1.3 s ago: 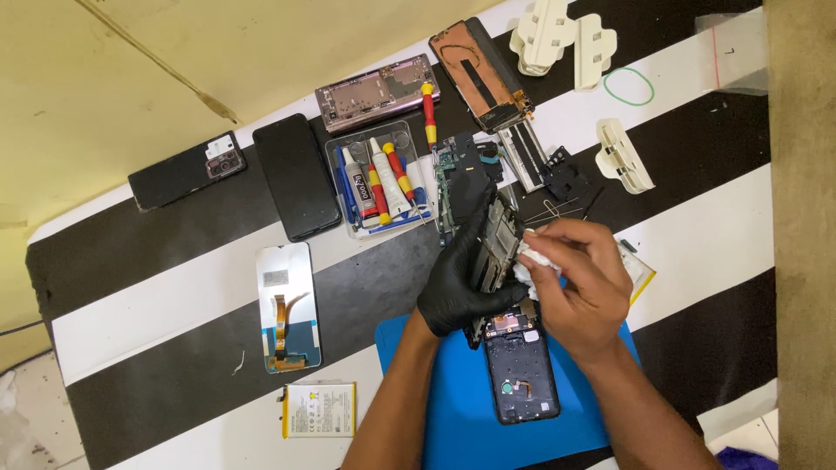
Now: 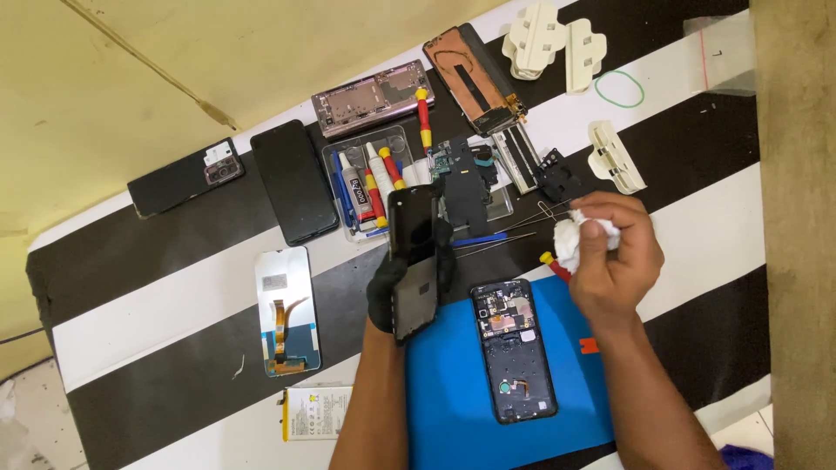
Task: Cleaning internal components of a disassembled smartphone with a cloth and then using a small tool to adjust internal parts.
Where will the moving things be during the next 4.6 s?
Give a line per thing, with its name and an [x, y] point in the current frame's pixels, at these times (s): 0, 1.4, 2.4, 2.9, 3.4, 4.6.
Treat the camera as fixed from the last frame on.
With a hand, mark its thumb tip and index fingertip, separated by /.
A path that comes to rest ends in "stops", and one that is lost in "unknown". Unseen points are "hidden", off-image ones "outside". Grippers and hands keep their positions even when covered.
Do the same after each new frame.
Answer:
black and gray phone frame: [414, 261] [462, 266] [464, 278] [459, 283] [455, 257] [466, 268]
crumpled white cloth: [579, 239] [525, 260] [544, 246] [598, 231] [568, 246] [535, 255]
left hand: [465, 281]/[450, 214] [460, 236]/[475, 225] [474, 239]/[485, 233] [438, 238]/[446, 227] [403, 241]/[408, 223] [438, 242]/[426, 210]
right hand: [598, 216]/[584, 214] [513, 244]/[504, 241] [535, 244]/[558, 211] [608, 223]/[602, 199] [585, 244]/[587, 225] [525, 252]/[516, 244]

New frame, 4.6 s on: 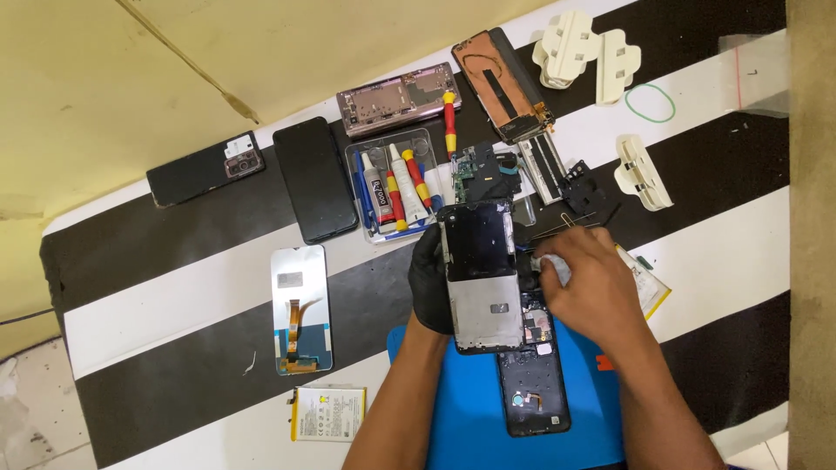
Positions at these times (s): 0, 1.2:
black and gray phone frame: [482, 277] [465, 269]
left hand: [454, 249]/[444, 216] [418, 216]/[447, 204]
right hand: [545, 265]/[537, 257] [603, 211]/[625, 197]

